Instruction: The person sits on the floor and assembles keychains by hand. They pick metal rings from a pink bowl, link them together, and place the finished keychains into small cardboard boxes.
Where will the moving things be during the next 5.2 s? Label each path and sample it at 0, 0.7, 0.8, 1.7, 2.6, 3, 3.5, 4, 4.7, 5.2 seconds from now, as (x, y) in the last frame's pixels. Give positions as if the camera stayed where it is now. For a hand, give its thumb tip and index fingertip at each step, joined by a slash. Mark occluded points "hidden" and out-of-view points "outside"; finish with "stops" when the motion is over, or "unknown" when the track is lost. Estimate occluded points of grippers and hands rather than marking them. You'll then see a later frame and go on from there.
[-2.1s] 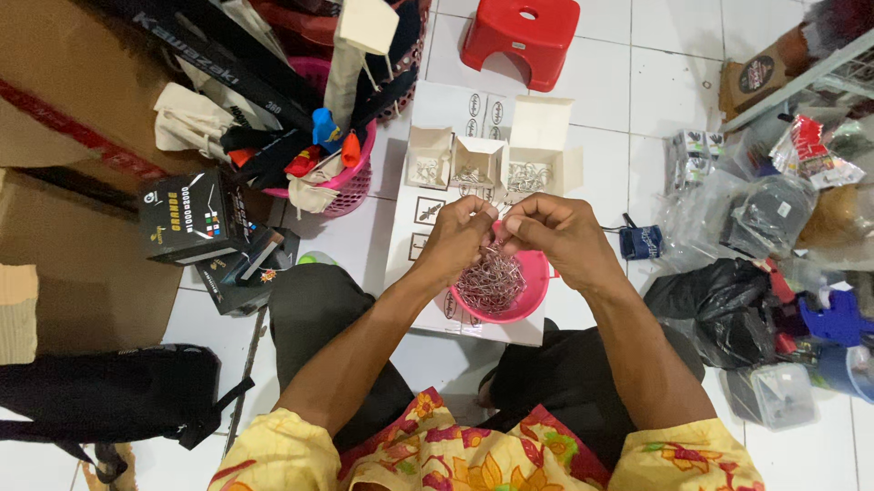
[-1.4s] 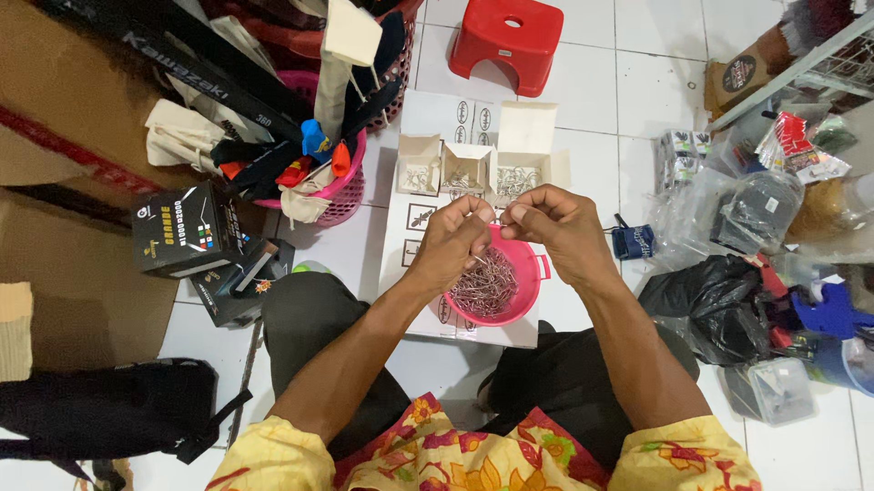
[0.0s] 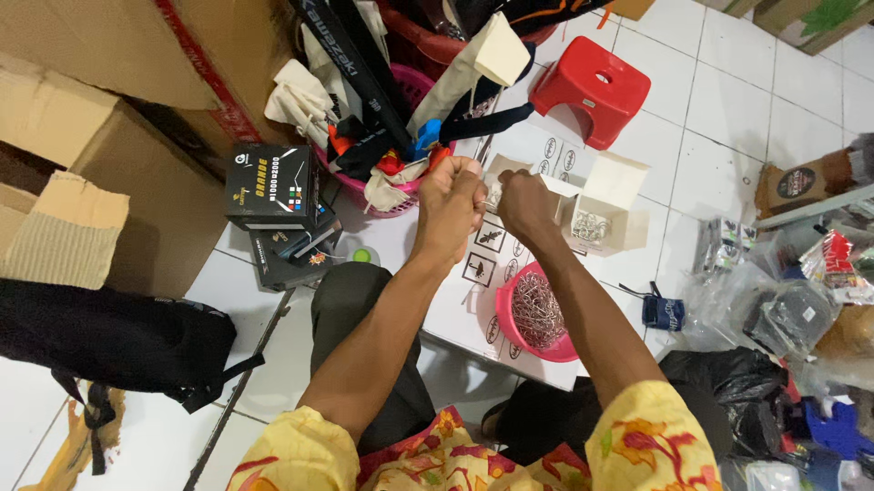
silver metal hook: (502, 214) (578, 223) (616, 214) (633, 212) hidden hidden hidden hidden hidden hidden
left hand: (475, 168)/(479, 170) (546, 213)/(545, 220) (557, 223)/(554, 231) (558, 232)/(554, 235) (551, 216)/(550, 222) (535, 200)/(535, 208) (541, 211)/(541, 218) (550, 226)/(550, 232) (530, 211)/(532, 213) (511, 194)/(516, 202)
right hand: (510, 193)/(503, 185) (613, 223)/(610, 216) (631, 216)/(632, 210) (657, 214)/(659, 208) (543, 313)/(541, 314) (526, 319)/(530, 321) (545, 319)/(544, 317) (559, 305)/(550, 298) (550, 299)/(555, 301) (546, 229)/(544, 230)

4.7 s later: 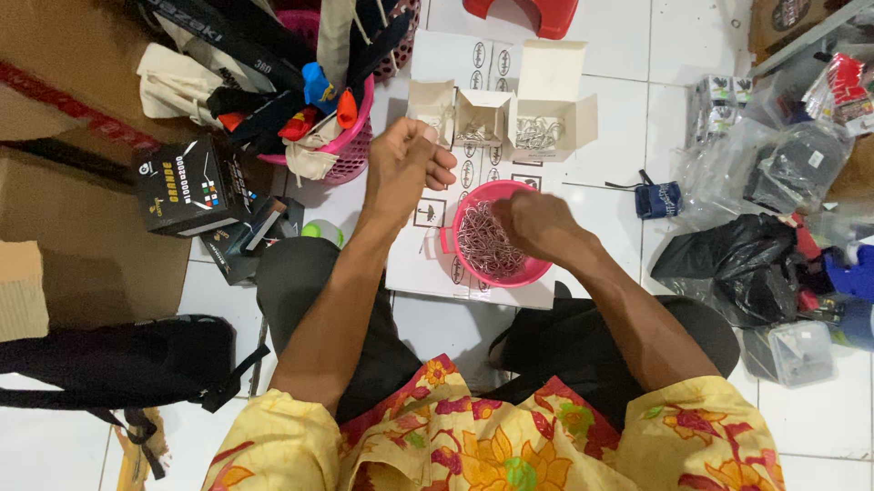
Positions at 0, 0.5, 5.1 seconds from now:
left hand: (430, 137)/(435, 138) (386, 124)/(397, 132) (269, 136)/(271, 107)
right hand: (499, 223)/(509, 224) (488, 148)/(488, 150) (651, 167)/(628, 163)

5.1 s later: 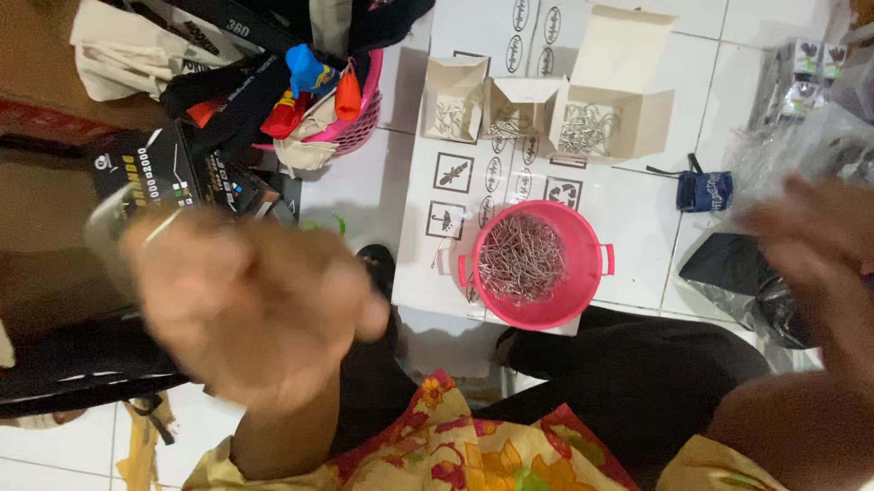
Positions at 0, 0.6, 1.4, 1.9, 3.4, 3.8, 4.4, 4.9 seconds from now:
long silver metal hook: (161, 226) (296, 157) (392, 107) (388, 100) (401, 99) (434, 104) (466, 118) (498, 142)
left hand: (227, 297)/(223, 259) (328, 120)/(338, 134) (360, 124)/(379, 127) (359, 118)/(387, 124) (375, 118)/(381, 126) (414, 122)/(414, 132) (451, 135)/(451, 151) (491, 156)/(489, 175)
right hand: (776, 246)/(739, 229) (543, 173)/(544, 168) (534, 156)/(522, 134) (537, 155)/(521, 127) (533, 270)/(515, 247) (512, 273)/(493, 232) (532, 247)/(520, 221) (532, 249)/(529, 236)

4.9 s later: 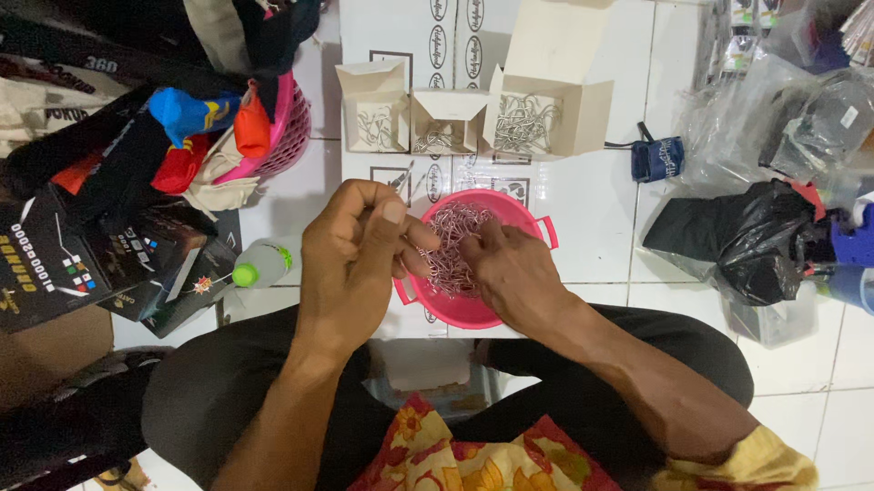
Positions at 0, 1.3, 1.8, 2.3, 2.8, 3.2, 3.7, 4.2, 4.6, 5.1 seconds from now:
long silver metal hook: (403, 183) (481, 213) (417, 209) (320, 204) (155, 194) (153, 189) (145, 189) (165, 189) (142, 185) (107, 195)
small silver metal hook: hidden (495, 243) (486, 204) hidden hidden hidden hidden hidden hidden hidden
small brown-lined cardboard box: (447, 123) (447, 123) (447, 123) (447, 123) (424, 115) (426, 105) (413, 106) stops
left hand: (396, 202)/(402, 219) (463, 233)/(472, 241) (392, 204)/(409, 216) (164, 224)/(212, 222) (115, 241)/(177, 235) (115, 240)/(176, 235) (110, 241)/(168, 236) (120, 234)/(173, 229) (101, 236)/(162, 233) (62, 253)/(135, 240)
right hand: (479, 264)/(474, 250) (516, 229)/(507, 218) (505, 206)/(504, 197) (471, 152)/(459, 155) (447, 100)/(440, 99) (452, 43)/(453, 58) (430, 91)/(446, 110) (582, 97)/(625, 53) (607, 98)/(628, 68) (453, 132)/(457, 53)

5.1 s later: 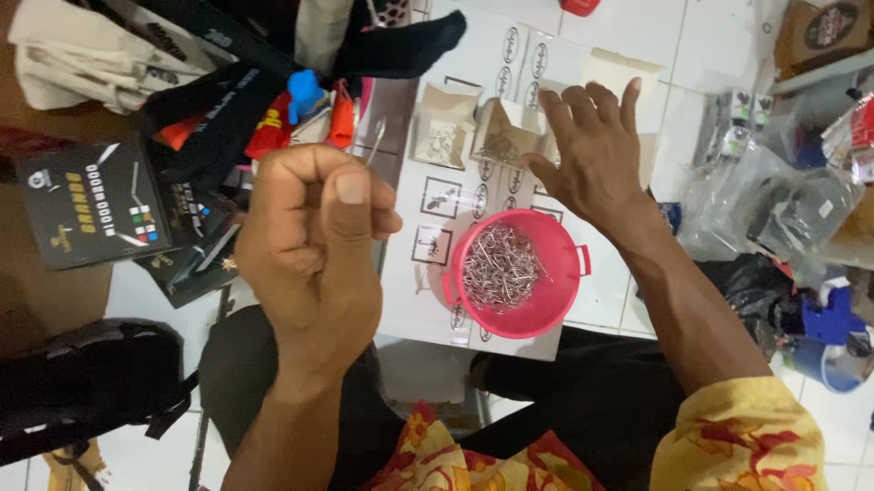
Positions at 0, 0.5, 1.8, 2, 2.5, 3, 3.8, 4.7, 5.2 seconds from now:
long silver metal hook: (376, 140) (351, 144) (433, 167) (433, 158) (434, 154) (504, 201) (562, 241) (442, 160) (312, 144)
curved silver metal hook: hidden hidden hidden hidden hidden hidden (557, 280) (450, 216) (351, 220)
left hand: (348, 176)/(361, 184) (315, 182)/(342, 188) (402, 190)/(417, 203) (403, 188)/(415, 198) (422, 194)/(431, 206) (532, 234)/(525, 251) (547, 252)/(555, 262) (423, 194)/(438, 193) (302, 197)/(328, 212)
right hand: (527, 161)/(549, 96) (505, 151)/(506, 82) (500, 273)/(495, 259) (506, 276)/(498, 263) (513, 279)/(516, 286) (562, 267)/(561, 274) (593, 266)/(591, 257) (567, 269)/(562, 255) (488, 180)/(488, 200)

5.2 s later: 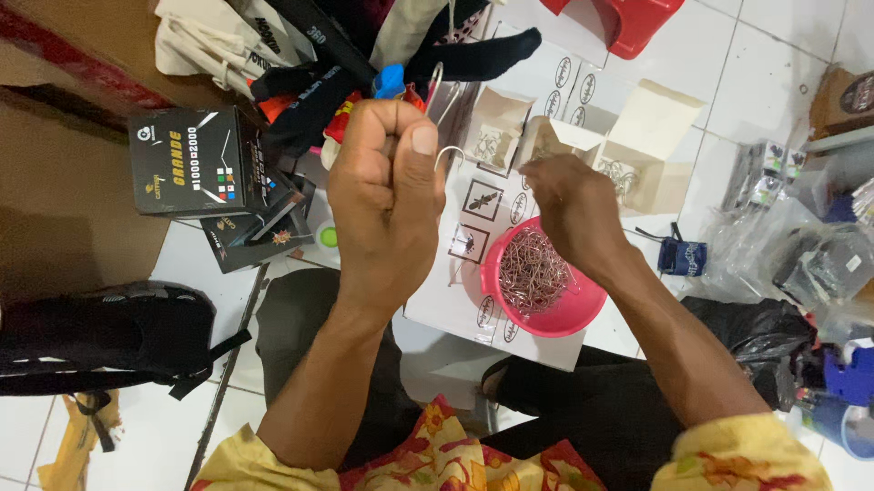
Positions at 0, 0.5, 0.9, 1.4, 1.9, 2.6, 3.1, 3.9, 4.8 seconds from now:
long silver metal hook: (433, 89) (388, 75) (392, 79) (393, 79) (393, 79) (485, 124) hidden hidden hidden
curved silver metal hook: (449, 155) (408, 148) (408, 150) (409, 150) (409, 151) (482, 183) (609, 233) (609, 234) hidden
left hand: (422, 127)/(428, 151) (373, 123)/(390, 144) (374, 127)/(392, 147) (374, 125)/(394, 145) (372, 126)/(394, 145) (462, 151)/(475, 171) (578, 219)/(581, 233) (587, 245)/(584, 256) (482, 162)/(486, 178)
right hand: (536, 174)/(533, 193) (500, 144)/(498, 139) (502, 144)/(500, 135) (497, 156)/(500, 162) (494, 155)/(494, 159) (552, 172)/(537, 157) (630, 233)/(632, 219) (631, 231)/(634, 214) (593, 174)/(592, 171)

